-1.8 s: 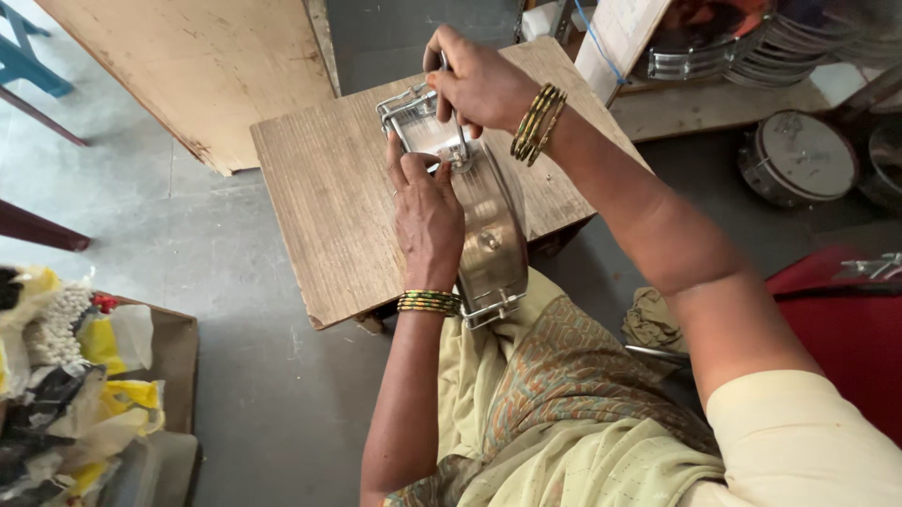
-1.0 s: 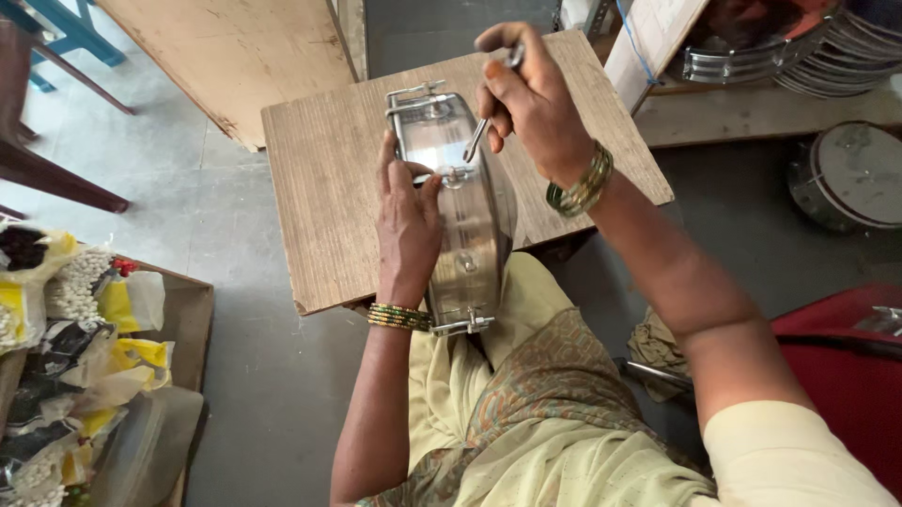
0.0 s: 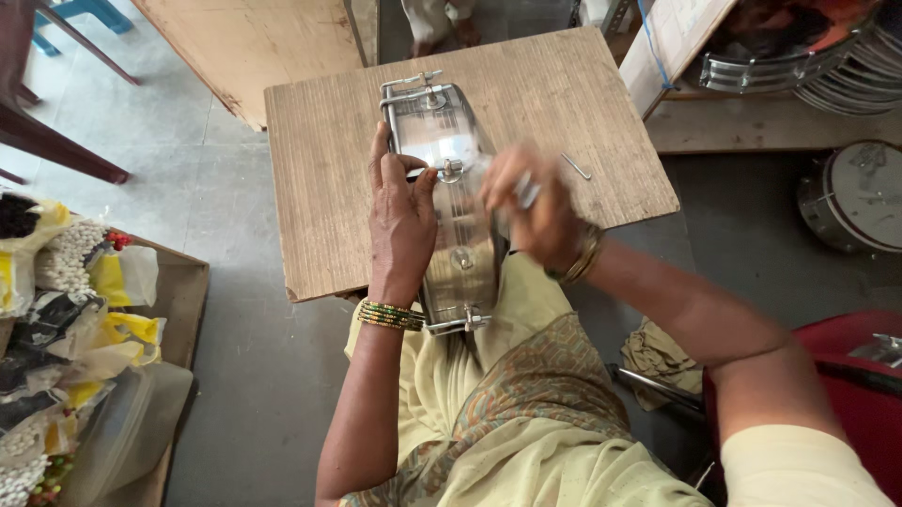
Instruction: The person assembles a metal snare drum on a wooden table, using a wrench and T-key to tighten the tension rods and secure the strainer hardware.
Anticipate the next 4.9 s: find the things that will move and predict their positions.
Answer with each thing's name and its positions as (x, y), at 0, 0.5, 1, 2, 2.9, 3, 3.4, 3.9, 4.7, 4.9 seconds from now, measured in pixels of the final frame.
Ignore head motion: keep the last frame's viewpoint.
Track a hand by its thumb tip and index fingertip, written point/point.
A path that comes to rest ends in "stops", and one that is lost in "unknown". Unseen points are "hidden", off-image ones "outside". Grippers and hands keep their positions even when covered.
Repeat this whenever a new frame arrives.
open-ended steel wrench: (507, 180) (461, 116) (503, 177) (509, 199) (459, 243) (539, 171) (471, 107) (508, 216) (521, 202) (524, 199)
hooked metal tension rod: (437, 169) (440, 185) (432, 168) (431, 170) (438, 169) (441, 171) (447, 175) (425, 159) (424, 143) (426, 137)
left hand: (431, 169)/(419, 166) (438, 184)/(425, 180) (424, 168)/(412, 166) (422, 169)/(408, 163) (432, 169)/(419, 163) (433, 170)/(420, 165) (440, 173)/(431, 169) (417, 157)/(404, 148) (412, 145)/(402, 140) (416, 140)/(408, 132)
right hand: (491, 182)/(493, 177) (440, 85)/(434, 84) (490, 175)/(489, 167) (479, 198)/(478, 178) (468, 227)/(462, 237) (504, 167)/(509, 165) (450, 73)/(445, 70) (508, 225)/(507, 234) (515, 189)/(517, 175) (515, 113)/(512, 102)

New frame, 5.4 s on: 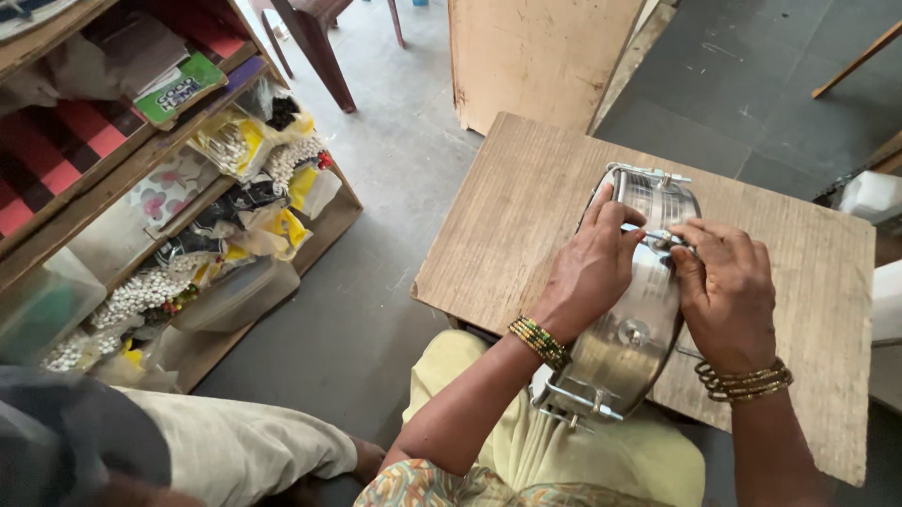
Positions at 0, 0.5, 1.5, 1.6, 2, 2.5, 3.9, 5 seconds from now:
metal snare drum: (627, 296) (646, 291) (635, 304) (631, 307) (637, 311) (642, 318) (639, 329) (634, 328)
hooked metal tension rod: (654, 237) (664, 233) (671, 259) (678, 267) (667, 270) (660, 267) (655, 280) (661, 280)
left hand: (638, 232)/(633, 219) (643, 233)/(644, 210) (654, 258)/(652, 228) (652, 265)/(654, 231) (647, 266)/(653, 230) (639, 265)/(647, 229) (634, 272)/(642, 235) (638, 273)/(648, 238)
right hand: (676, 249)/(677, 227) (685, 244)/(692, 228) (681, 308)/(713, 270) (682, 287)/(707, 249) (673, 313)/(720, 263) (685, 304)/(728, 255) (695, 297)/(700, 282) (697, 296)/(706, 274)

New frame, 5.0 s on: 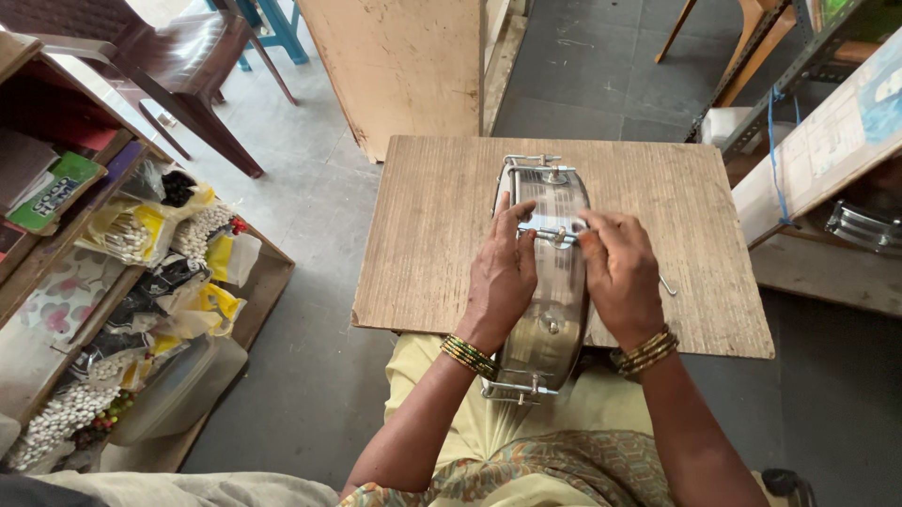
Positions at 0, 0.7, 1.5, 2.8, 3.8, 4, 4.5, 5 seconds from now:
hooked metal tension rod: (550, 232) (542, 231) (544, 218) (549, 219) (544, 212) (541, 214) (532, 214) (521, 222)
left hand: (531, 232)/(528, 202) (526, 228)/(523, 199) (531, 217)/(507, 194) (537, 221)/(504, 210) (529, 217)/(501, 200) (527, 219)/(498, 201) (514, 226)/(494, 219) (520, 234)/(503, 220)
right hand: (580, 236)/(581, 218) (573, 241)/(573, 222) (576, 236)/(576, 213) (577, 233)/(584, 218) (571, 221)/(577, 210) (579, 219)/(587, 211) (555, 225)/(551, 202) (532, 232)/(518, 214)

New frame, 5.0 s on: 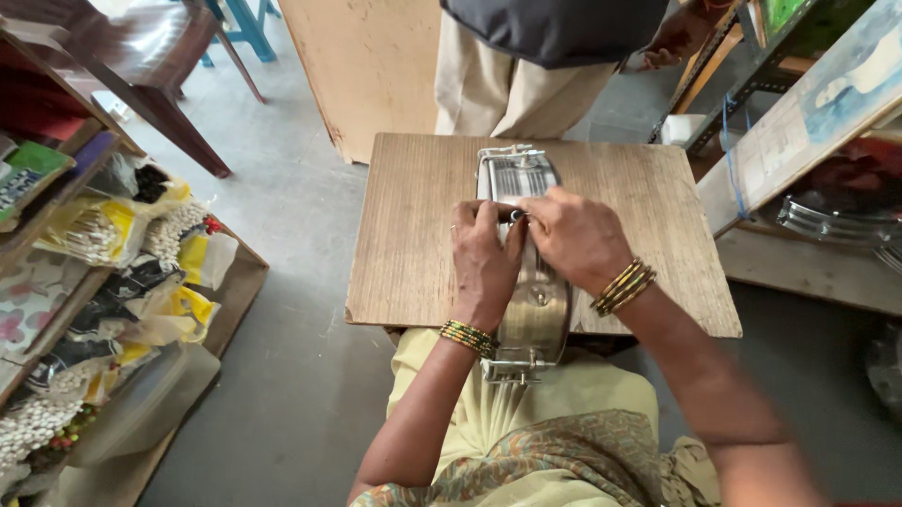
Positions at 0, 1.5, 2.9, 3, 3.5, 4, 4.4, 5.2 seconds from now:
metal snare drum: (526, 265) (542, 249) (533, 249) (533, 252) (513, 302) (515, 309) (523, 249) (532, 244)
open-ended steel wrench: (592, 286) (592, 286) (588, 308) (584, 308) hidden hidden hidden (588, 242)
hooked metal tension rod: (517, 214) (662, 197) (616, 275) stops
left hand: (518, 224)/(502, 211) (524, 221)/(489, 177) (495, 220)/(479, 189) (497, 221)/(478, 189) (504, 219)/(480, 181) (495, 236)/(491, 202) (498, 264)/(478, 211) (523, 210)/(525, 149)
right hand: (531, 221)/(517, 205) (671, 170)/(664, 178) (591, 313)/(592, 308) (589, 314)/(592, 309) (539, 342)/(523, 355) (546, 334)/(523, 340) (553, 251)/(541, 250) (586, 239)/(585, 246)

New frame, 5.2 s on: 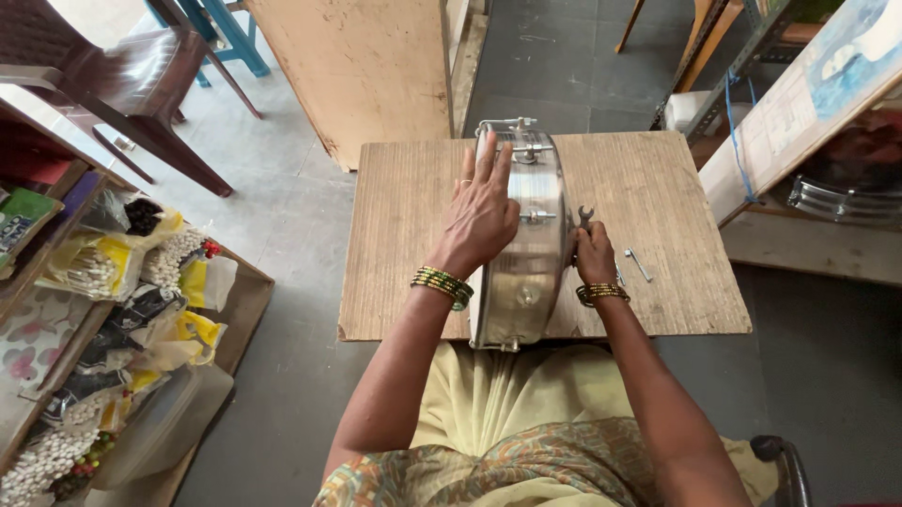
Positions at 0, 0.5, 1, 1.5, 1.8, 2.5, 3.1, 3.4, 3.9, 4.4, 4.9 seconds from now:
open-ended steel wrench: (582, 231) (586, 255) (594, 225) (561, 214) (556, 218) (547, 276) (530, 257) (539, 314) (561, 198) (545, 202) (581, 251)
left hand: (504, 204)/(501, 140) (497, 166)/(493, 166) (507, 180)/(510, 177) (510, 183)/(510, 179) (513, 186)/(513, 183) (499, 169)/(494, 169) (497, 173)/(491, 158) (492, 167)/(494, 153) (499, 183)/(509, 167) (493, 184)/(504, 167) (482, 185)/(491, 165)
right hand: (581, 228)/(581, 235) (581, 241)/(589, 243) (607, 201)/(612, 170) (560, 188)/(562, 175) (557, 199)/(557, 185) (535, 285)/(536, 279) (516, 299)/(515, 294) (529, 320)/(534, 307) (564, 161)/(556, 156) (537, 172)/(533, 169) (551, 248)/(554, 227)

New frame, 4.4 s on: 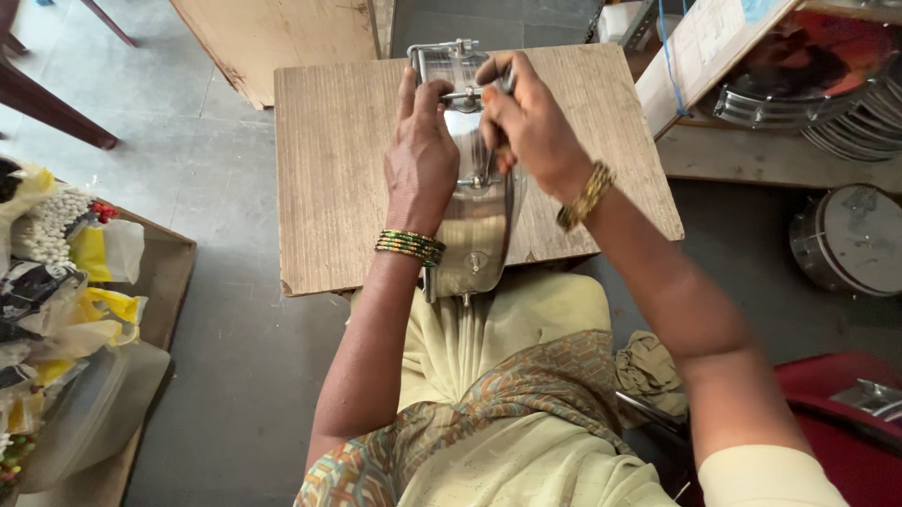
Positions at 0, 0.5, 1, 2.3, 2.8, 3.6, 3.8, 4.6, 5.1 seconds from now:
open-ended steel wrench: (496, 127) (541, 177) (483, 136) hidden (518, 136) (535, 133) (505, 133) (572, 195) (498, 184)
right hand: (485, 92)/(480, 90) (512, 176)/(513, 151) (470, 106)/(462, 97) (492, 158)/(486, 143) (514, 114)/(505, 90) (539, 103)/(533, 89) (497, 96)/(489, 89) (546, 205)/(548, 193) (484, 191)/(478, 167)

